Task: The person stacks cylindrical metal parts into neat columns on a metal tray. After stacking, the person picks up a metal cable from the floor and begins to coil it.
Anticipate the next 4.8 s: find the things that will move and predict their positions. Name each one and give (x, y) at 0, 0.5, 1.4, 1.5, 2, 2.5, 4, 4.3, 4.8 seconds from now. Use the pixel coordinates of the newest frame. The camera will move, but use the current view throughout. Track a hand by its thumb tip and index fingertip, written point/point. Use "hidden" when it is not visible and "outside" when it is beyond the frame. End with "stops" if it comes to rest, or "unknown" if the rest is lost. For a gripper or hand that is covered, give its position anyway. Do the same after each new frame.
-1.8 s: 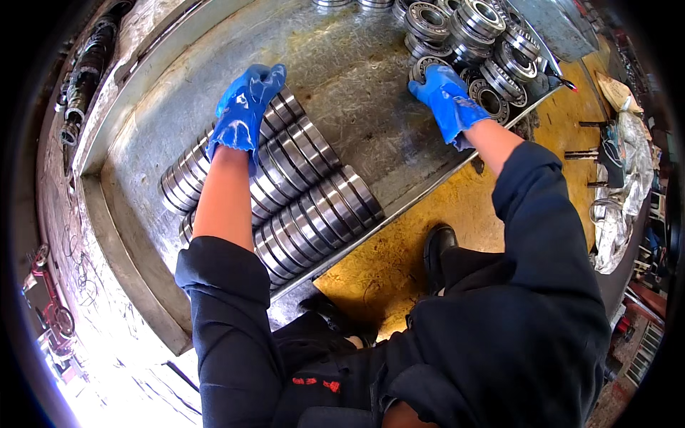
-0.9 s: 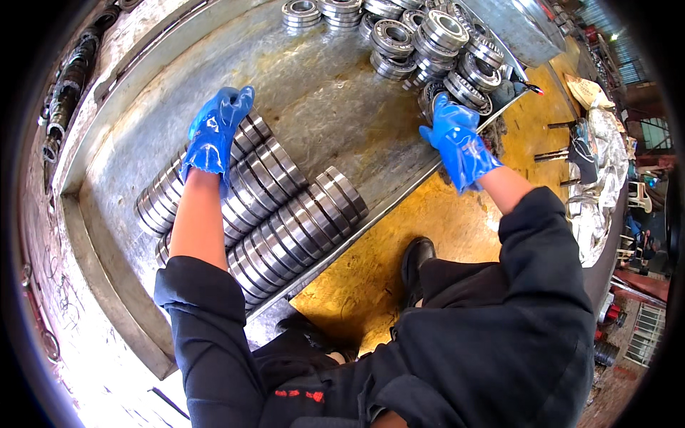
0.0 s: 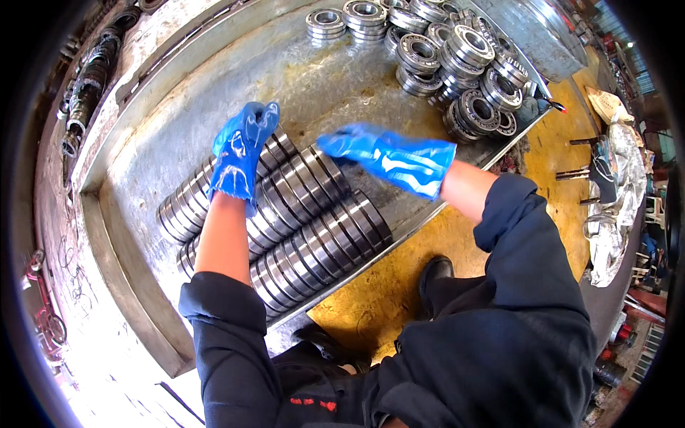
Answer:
steel roller bearing: (418, 52) (429, 57) (305, 134) (305, 134) (305, 134) (305, 134) hidden hidden hidden
steel roller bearing: (478, 111) (478, 111) (478, 111) (479, 115) (424, 173) (391, 203) stops
steel roller bearing: (417, 79) (417, 79) (417, 79) (417, 79) (417, 79) (421, 72) (350, 156) stops
steel roller bearing: (365, 13) (365, 13) (365, 13) (365, 13) hidden hidden (371, 21) (344, 70) (324, 119)
steel roller bearing: hidden hidden hidden hidden (473, 120) (473, 120) (473, 120) (473, 120) (457, 129)
left hand: (275, 109)/(263, 113) (277, 108)/(268, 113) (300, 98)/(288, 95) (302, 98)/(291, 94) (303, 94)/(290, 94) (299, 96)/(285, 94) (301, 105)/(285, 102) (295, 96)/(285, 94) (312, 91)/(300, 85)
right hand: (325, 141)/(330, 134) (391, 66)/(406, 48) (445, 106)/(466, 97) (460, 115)/(480, 111) (408, 155)/(409, 164) (403, 94)/(417, 83) (352, 33)/(360, 22) (324, 79)/(324, 79) (425, 112)/(445, 100)

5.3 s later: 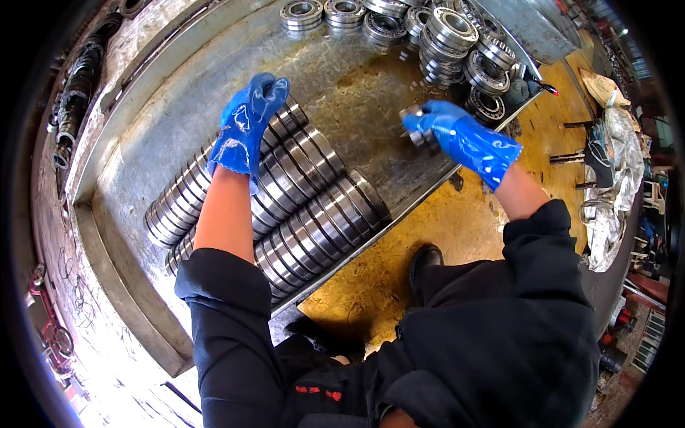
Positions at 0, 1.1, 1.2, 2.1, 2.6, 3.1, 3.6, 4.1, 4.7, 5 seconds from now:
steel roller bearing: (420, 126) (388, 182) stops
steel roller bearing: (454, 28) (378, 73) (341, 91) (342, 136) stops
steel roller bearing: hidden (446, 42) (446, 42) (446, 42) (446, 42) (380, 42) (325, 91) (312, 99) stops
steel roller bearing: hidden hidden hidden hidden hidden (448, 57) (448, 57) (426, 65) (402, 174) (382, 149)
left hand: (286, 83)/(274, 82) (282, 85)/(270, 83) (288, 81)/(276, 79) (287, 82)/(274, 79) (288, 83)/(276, 80) (281, 87)/(269, 84) (294, 69)/(287, 66) (312, 70)/(302, 72) (304, 70)/(293, 68) (304, 74)/(292, 68)
right hand: (408, 117)/(414, 126) (373, 60)/(371, 57) (343, 67)/(338, 76) (349, 125)/(337, 125) (396, 70)/(407, 50) (358, 49)/(367, 42) (324, 72)/(320, 82) (424, 58)/(429, 65) (395, 150)/(400, 157) (382, 54)/(395, 44)

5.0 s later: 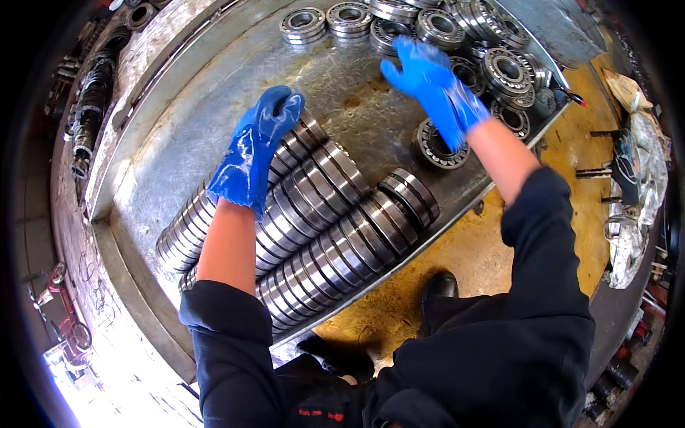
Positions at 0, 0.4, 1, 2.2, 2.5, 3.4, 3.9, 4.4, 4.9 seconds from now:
steel roller bearing: (441, 142) (441, 142) (441, 142) (441, 142) (441, 142) (441, 142) (441, 142) (449, 166) (430, 193)
steel roller bearing: (390, 36) (378, 51) (343, 126) (367, 154) stops
steel roller bearing: (349, 19) (349, 19) (349, 19) (349, 19) (349, 19) (333, 99) (329, 117) stops
steel roller bearing: (506, 73) (506, 73) (506, 73) (506, 73) (506, 73) (506, 73) (506, 73) (506, 73) (475, 70)
left hand: (302, 99)/(291, 91) (304, 99)/(293, 90) (299, 96)/(288, 91) (301, 94)/(291, 91) (298, 101)/(286, 95) (301, 97)/(289, 88) (324, 90)/(310, 76) stops
right hand: (390, 67)/(404, 54) (365, 62)/(375, 43) (335, 112)/(333, 108) (426, 193)/(408, 177) (378, 118)/(385, 117) (316, 86)/(319, 92) (423, 129)/(442, 100) (437, 153)/(435, 144) (451, 88)/(469, 57)

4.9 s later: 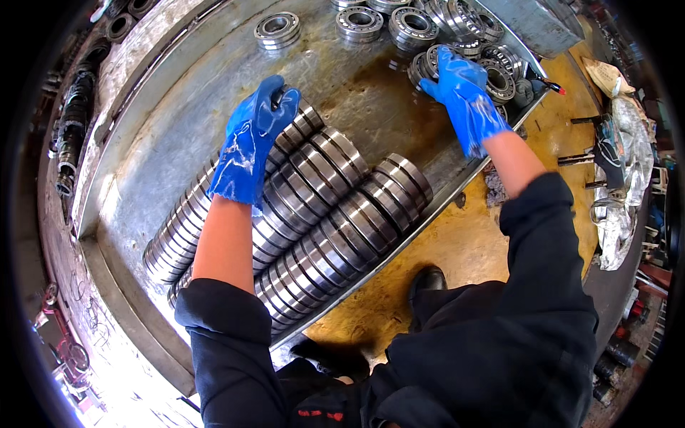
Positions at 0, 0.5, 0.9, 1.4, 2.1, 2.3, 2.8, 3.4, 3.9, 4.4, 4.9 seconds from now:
steel roller bearing: (445, 64) (349, 93) (338, 125) (363, 137) (360, 140) stops
steel roller bearing: (277, 31) (277, 31) (277, 31) (277, 31) (280, 30) (283, 47) (306, 100) (315, 100) (322, 101) stops
steel roller bearing: (496, 81) (496, 81) (496, 81) (496, 81) (496, 81) (496, 81) (496, 81) (496, 81) (496, 81) (491, 76) (470, 81)
left hand: (292, 95)/(279, 83) (291, 94)/(277, 82) (293, 94)/(277, 82) (294, 98)/(281, 86) (299, 103)/(282, 90) (292, 106)/(276, 89) (295, 96)/(274, 88) (287, 99)/(272, 94) (315, 71)/(300, 77) (322, 72)/(308, 74) (318, 70)/(307, 73)
right hand: (423, 83)/(440, 52) (346, 75)/(341, 75) (335, 103)/(336, 104) (372, 123)/(356, 119) (271, 52)/(274, 35) (283, 66)/(286, 52) (314, 92)/(316, 97) (312, 87)/(316, 93) (325, 86)/(316, 100) (484, 69)/(497, 66) (456, 80)/(458, 75)

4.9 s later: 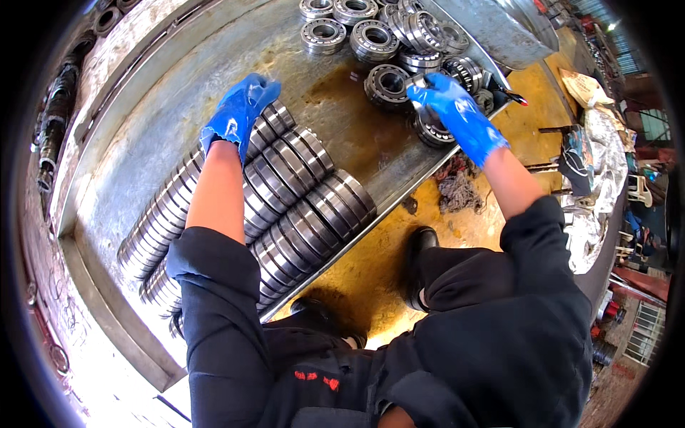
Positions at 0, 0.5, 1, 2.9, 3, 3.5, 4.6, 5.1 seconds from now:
steel roller bearing: (425, 94) (379, 179) (370, 171) (370, 171) (370, 171) (370, 171) hidden hidden
steel roller bearing: (389, 86) (389, 86) (383, 83) (332, 134) stops
steel roller bearing: (375, 41) (375, 41) (375, 41) (301, 94) (296, 98) stops
steel roller bearing: (425, 32) (425, 32) (425, 32) (425, 32) (425, 32) (418, 28) (391, 158) (391, 158)
steel roller bearing: (421, 61) (421, 61) (421, 61) (421, 61) (421, 61) hidden (421, 63) (391, 74)
left hand: (282, 82)/(272, 83) (277, 82)/(270, 85) (275, 81)/(268, 83) (283, 74)/(272, 75) (280, 73)/(270, 69) (291, 76)/(279, 70) stops
right hand: (414, 92)/(419, 86) (361, 168)/(363, 169) (364, 93)/(374, 76) (299, 68)/(286, 82) (291, 77)/(277, 87) (396, 37)/(420, 24) (398, 59)/(406, 50) (384, 79)/(394, 63)

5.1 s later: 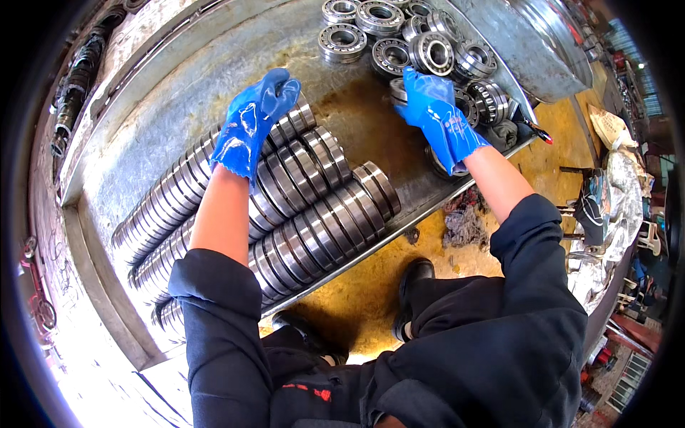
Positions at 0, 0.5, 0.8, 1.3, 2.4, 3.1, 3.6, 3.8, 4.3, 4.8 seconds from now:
steel roller bearing: (408, 94) (350, 147) (348, 145) (348, 145) (348, 145) (348, 145) (348, 145) (348, 145) hidden hidden
steel roller bearing: (393, 57) (393, 57) (393, 57) (364, 67) (321, 106) stops
steel roller bearing: (442, 159) (442, 159) hidden hidden (441, 145) (409, 166) stops
steel roller bearing: (432, 55) (432, 55) (432, 55) (432, 55) (432, 55) (432, 55) (373, 85) (357, 111) (368, 139) (368, 139)
left hand: (294, 86)/(285, 77) (296, 84)/(286, 75) (297, 87)/(287, 75) (293, 90)/(282, 80) (328, 73)/(314, 67) (313, 75)/(303, 67) (317, 77)/(306, 69) (315, 78)/(304, 70) (320, 77)/(310, 69) (326, 78)/(312, 66)
right hand: (400, 98)/(413, 82) (346, 131)/(352, 128) (367, 92)/(379, 77) (348, 72)/(360, 69) (424, 149)/(443, 124) (401, 100)/(422, 84) (361, 88)/(365, 85) (350, 100)/(345, 102) (358, 79)/(369, 69) (327, 61)/(336, 50)

